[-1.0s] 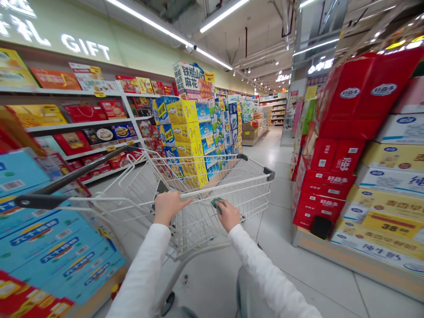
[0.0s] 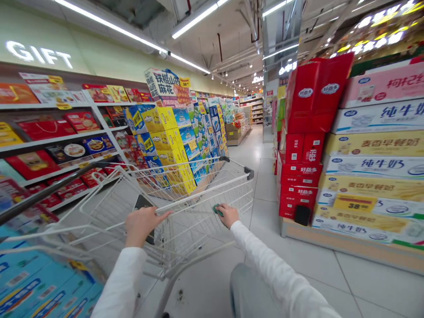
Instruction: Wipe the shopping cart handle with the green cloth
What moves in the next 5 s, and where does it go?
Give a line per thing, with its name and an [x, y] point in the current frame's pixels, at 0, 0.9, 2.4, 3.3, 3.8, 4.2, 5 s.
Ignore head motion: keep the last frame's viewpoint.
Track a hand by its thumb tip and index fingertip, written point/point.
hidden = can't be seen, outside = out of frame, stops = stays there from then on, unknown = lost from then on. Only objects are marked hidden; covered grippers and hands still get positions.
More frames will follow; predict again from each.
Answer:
white wire shopping cart: [169, 216] [165, 216] [159, 213] [174, 211] [183, 206] [184, 208] [192, 212]
green cloth: [218, 209] [187, 228] [243, 181] [240, 179] [214, 212] [184, 237] [190, 239]
left hand: [169, 213]/[153, 221] [168, 210]/[153, 219] [143, 214]/[140, 224] [156, 201]/[154, 199] [180, 193]/[164, 192] [159, 212]/[149, 197] [182, 239]/[182, 237]
right hand: [219, 214]/[214, 209] [182, 234]/[187, 225] [241, 179]/[243, 183] [238, 177]/[239, 179] [214, 208]/[216, 210] [183, 233]/[185, 235] [188, 234]/[188, 233]

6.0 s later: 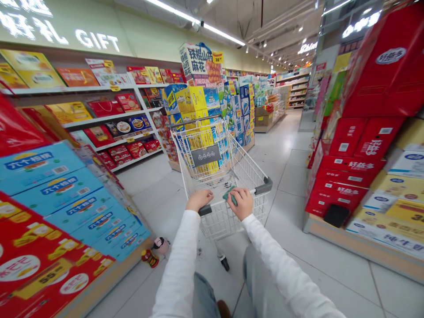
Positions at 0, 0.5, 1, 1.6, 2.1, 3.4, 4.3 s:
white wire shopping cart: [221, 181] [220, 182] [221, 186] [220, 191] stops
green cloth: [231, 195] [223, 187] [227, 184] [232, 205] [230, 206] [242, 205] [256, 204]
left hand: [212, 198]/[213, 197] [206, 192]/[205, 197] [207, 193]/[205, 197] [212, 201]/[210, 209] [212, 199]/[211, 207] [212, 199]/[211, 205] [211, 199]/[210, 209]
right hand: [230, 195]/[228, 195] [221, 191]/[226, 188] [224, 185]/[227, 184] [234, 216]/[231, 202] [233, 214]/[229, 202] [245, 209]/[241, 198] [259, 211]/[255, 201]

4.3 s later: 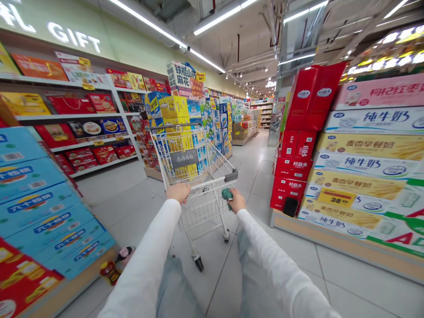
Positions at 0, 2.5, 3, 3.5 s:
green cloth: [227, 194] [192, 216] [208, 200] [216, 194]
right hand: [229, 201]/[226, 192] [198, 221]/[189, 212] [217, 212]/[206, 198] [222, 204]/[216, 190]

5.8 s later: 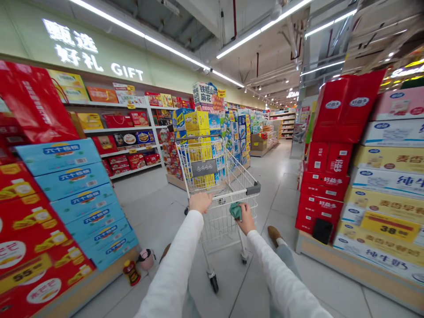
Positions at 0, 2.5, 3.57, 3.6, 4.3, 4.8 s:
white wire shopping cart: [217, 190] [216, 192] [210, 195] [210, 195] [201, 195] [198, 202]
green cloth: [236, 210] [237, 187] [224, 188] [223, 189] [204, 183] [195, 195]
left hand: [209, 197]/[207, 204] [238, 222]/[246, 218] [185, 196]/[184, 201] [183, 196]/[182, 201] [186, 191]/[183, 202] [189, 211]/[183, 217]
right hand: [241, 221]/[237, 208] [243, 189]/[238, 186] [229, 191]/[227, 185] [228, 191]/[226, 186] [210, 185]/[201, 180] [201, 197]/[196, 196]

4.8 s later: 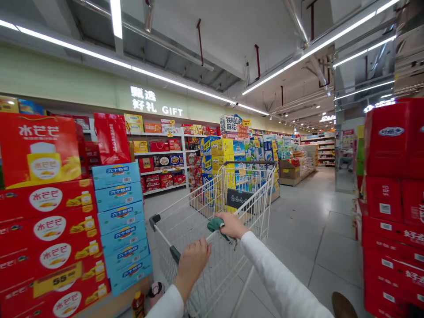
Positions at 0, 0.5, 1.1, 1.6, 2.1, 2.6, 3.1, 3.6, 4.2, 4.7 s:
white wire shopping cart: [219, 234] [228, 229] [240, 221] [250, 220] [256, 224] [259, 227] [259, 227] [259, 227] [258, 225] [261, 228]
green cloth: [216, 225] [217, 226] [217, 221] [217, 220] [210, 222] [205, 226] [206, 228] [205, 227] [219, 223] [205, 225]
left hand: [208, 244]/[202, 249] [202, 236]/[199, 241] [209, 225]/[205, 230] [211, 229]/[201, 230] [207, 236]/[200, 234] [208, 237]/[201, 232] [207, 237]/[200, 233] [202, 238]/[201, 232] [213, 237]/[202, 235] [209, 236]/[203, 230]
right hand: [223, 228]/[217, 226] [222, 228]/[213, 221] [225, 225]/[217, 217] [226, 225]/[219, 216] [217, 227]/[211, 219] [209, 231]/[205, 221] [209, 233]/[205, 222] [206, 234]/[204, 223] [225, 227]/[220, 217] [208, 231]/[206, 223]

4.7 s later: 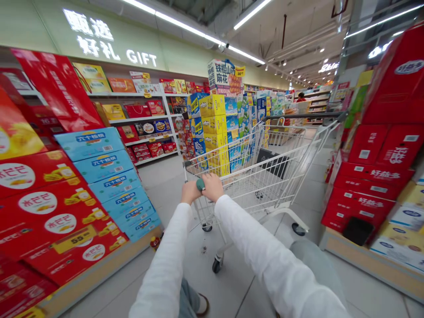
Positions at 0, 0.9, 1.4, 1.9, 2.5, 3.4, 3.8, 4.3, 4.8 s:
white wire shopping cart: [253, 181] [253, 177] [250, 178] [254, 180] [252, 182] [245, 186] stops
green cloth: [201, 184] [201, 182] [235, 170] [212, 180] [224, 173] [284, 158] [291, 155] [214, 180] [186, 190]
left hand: [206, 192]/[199, 188] [204, 193]/[199, 190] [208, 193]/[196, 194] [208, 194]/[199, 192] [203, 194]/[192, 194] [193, 198]/[182, 198] [191, 199]/[180, 199] [198, 197]/[186, 199] [187, 196]/[186, 195]
right hand: [205, 188]/[202, 182] [203, 187]/[202, 183] [240, 173]/[237, 169] [216, 184]/[214, 180] [227, 177]/[225, 173] [290, 159]/[284, 153] [296, 157]/[291, 154] [219, 184]/[217, 178] [188, 197]/[191, 186]

